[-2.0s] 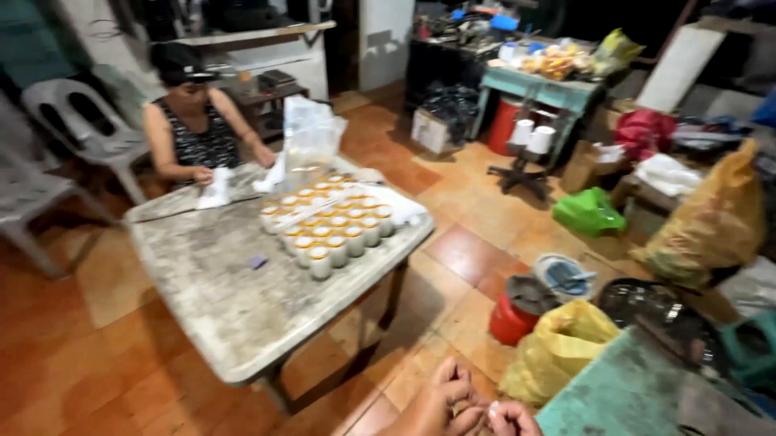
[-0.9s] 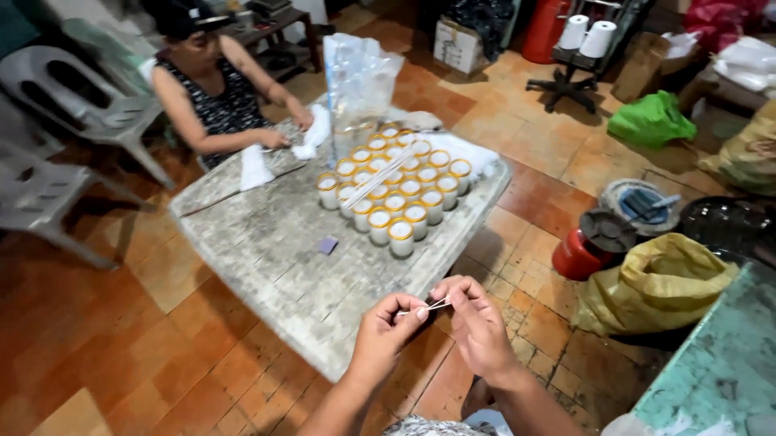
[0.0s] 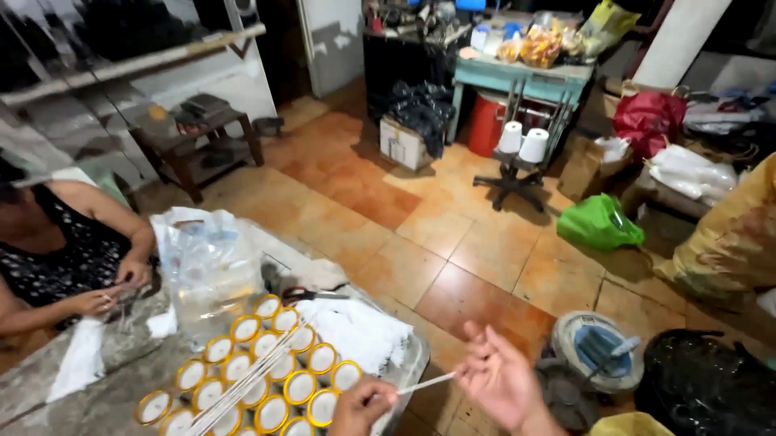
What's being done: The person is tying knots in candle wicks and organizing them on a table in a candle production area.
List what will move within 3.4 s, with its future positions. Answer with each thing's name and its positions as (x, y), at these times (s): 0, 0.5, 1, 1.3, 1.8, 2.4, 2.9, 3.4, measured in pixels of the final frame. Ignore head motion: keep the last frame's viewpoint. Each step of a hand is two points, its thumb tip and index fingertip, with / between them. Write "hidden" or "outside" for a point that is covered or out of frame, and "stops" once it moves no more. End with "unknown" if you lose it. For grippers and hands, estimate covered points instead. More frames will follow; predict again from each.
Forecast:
white wick string: (424, 384) hidden hidden hidden (363, 127) (319, 131) (240, 130) (285, 142)
left hand: (395, 397)/(394, 394) (443, 290)/(441, 292) (432, 224)/(439, 231) (424, 169)/(414, 168) (359, 155)/(363, 157) (335, 154)/(338, 155) (281, 181)/(285, 183) (306, 166)/(278, 169)
right hand: (487, 329)/(468, 327) (636, 262)/(651, 278) (478, 228)/(469, 224) (427, 190)/(405, 174) (363, 99)/(353, 108) (299, 102)/(298, 111) (242, 98)/(244, 112) (297, 117)/(306, 130)

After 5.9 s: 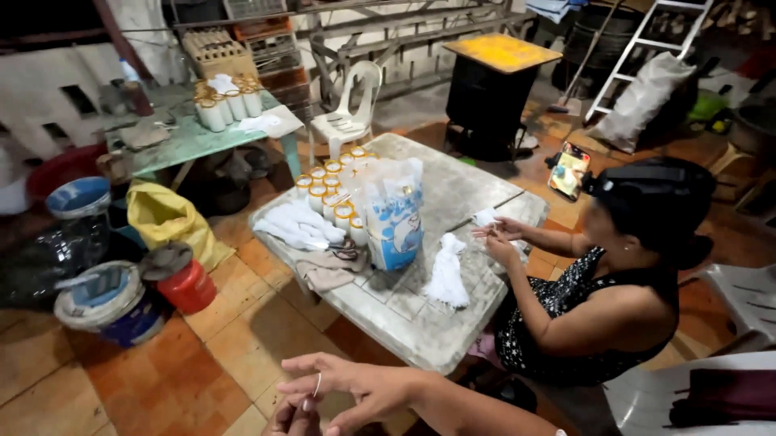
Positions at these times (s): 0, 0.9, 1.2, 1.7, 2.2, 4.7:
white wick string: (316, 385) (446, 310) (470, 291) (470, 292) (466, 292) (184, 203)
right hand: (331, 429)/(284, 391) (466, 318)/(460, 322) (499, 293)/(485, 296) (507, 292)/(485, 290) (507, 290)/(487, 290) (212, 167)/(209, 176)

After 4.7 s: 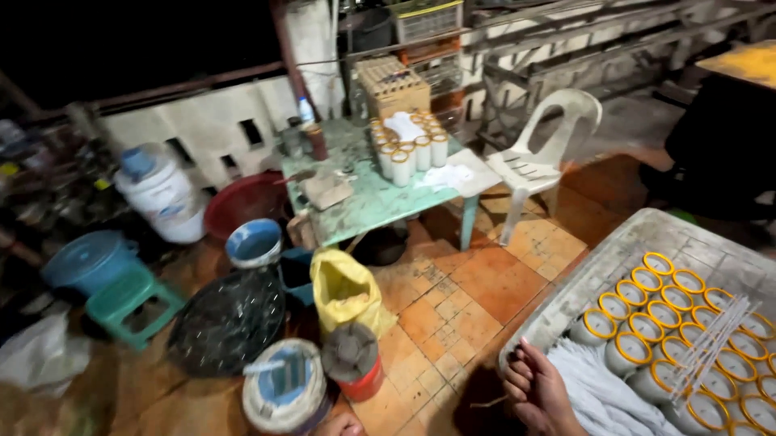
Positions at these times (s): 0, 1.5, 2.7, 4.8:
white wick string: (487, 403) (519, 204) (497, 112) hidden
left hand: (366, 414)/(365, 416) (440, 186)/(443, 185) (457, 166)/(458, 166) unknown
right hand: (524, 339)/(523, 358) (546, 182)/(539, 188) (494, 112)/(499, 115) (464, 132)/(461, 137)

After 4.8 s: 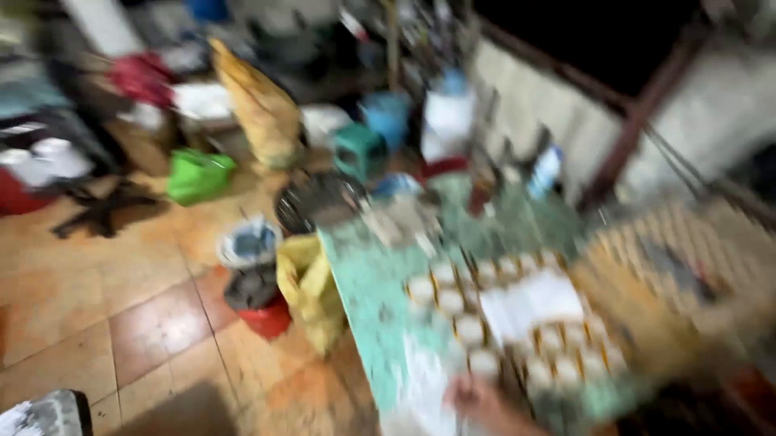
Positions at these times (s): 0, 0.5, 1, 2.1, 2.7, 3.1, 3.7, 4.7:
white wick string: hidden hidden hidden outside outside (495, 402) (464, 417) outside

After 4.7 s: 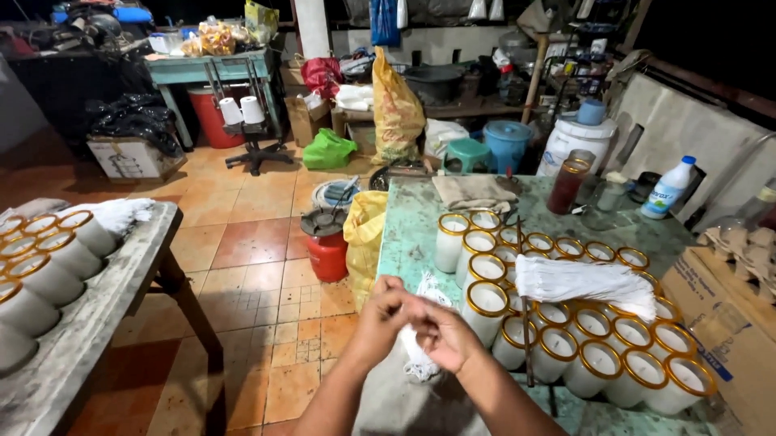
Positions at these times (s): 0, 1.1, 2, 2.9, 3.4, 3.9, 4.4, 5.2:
white wick string: (410, 310) (427, 301) (467, 304) (493, 376) (500, 379) (507, 382) (489, 386) (461, 368)
thin white wick string: hidden hidden hidden (355, 318) (411, 326) (423, 360) (395, 357) (409, 354)
left hand: (419, 305)/(421, 308) (420, 302)/(419, 298) (420, 333)/(420, 335) (278, 290)/(283, 295) (412, 325)/(411, 327) (377, 338)/(379, 333) (457, 393)/(466, 379) (452, 379)/(453, 368)
right hand: (417, 305)/(420, 305) (435, 294)/(433, 298) (533, 255)/(499, 239) (432, 346)/(435, 329) (411, 338)/(406, 313) (488, 358)/(483, 360) (467, 390)/(463, 386) (446, 372)/(441, 372)

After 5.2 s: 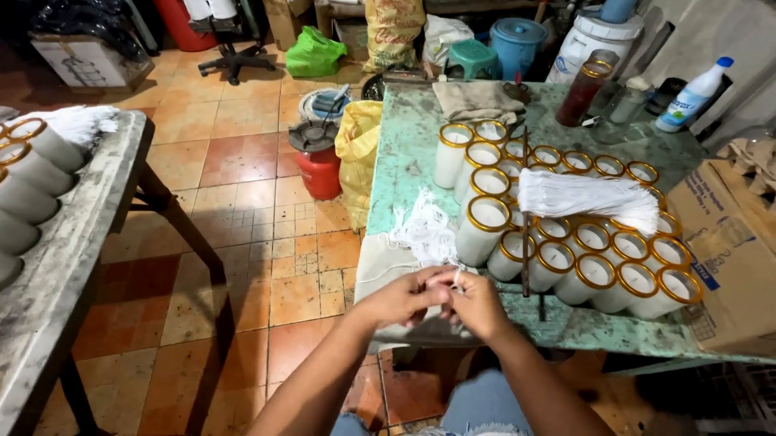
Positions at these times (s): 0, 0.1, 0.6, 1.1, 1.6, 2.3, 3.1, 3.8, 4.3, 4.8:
white wick string: (457, 281) (449, 325) (458, 346) (459, 346) (459, 348) (494, 268) (437, 316) (460, 255) (463, 247) (454, 331)
thin white wick string: (406, 269) (441, 285) (424, 310) (448, 311) (434, 311) (420, 274) (439, 287) (430, 258) (433, 258) (436, 273)
left hand: (450, 292)/(450, 282) (434, 290)/(435, 295) (375, 286)/(371, 283) (404, 290)/(412, 292) (377, 296)/(376, 301) (377, 278)/(378, 279) (438, 276)/(438, 276) (423, 260)/(424, 262) (428, 257)/(427, 253) (434, 266)/(444, 265)
right hand: (442, 285)/(437, 285) (456, 282)/(451, 282) (503, 318)/(498, 318) (516, 314)/(516, 320) (515, 314)/(515, 321) (471, 266)/(473, 263) (427, 279)/(413, 266) (432, 255)/(434, 251) (446, 249)/(444, 253) (416, 298)/(408, 278)

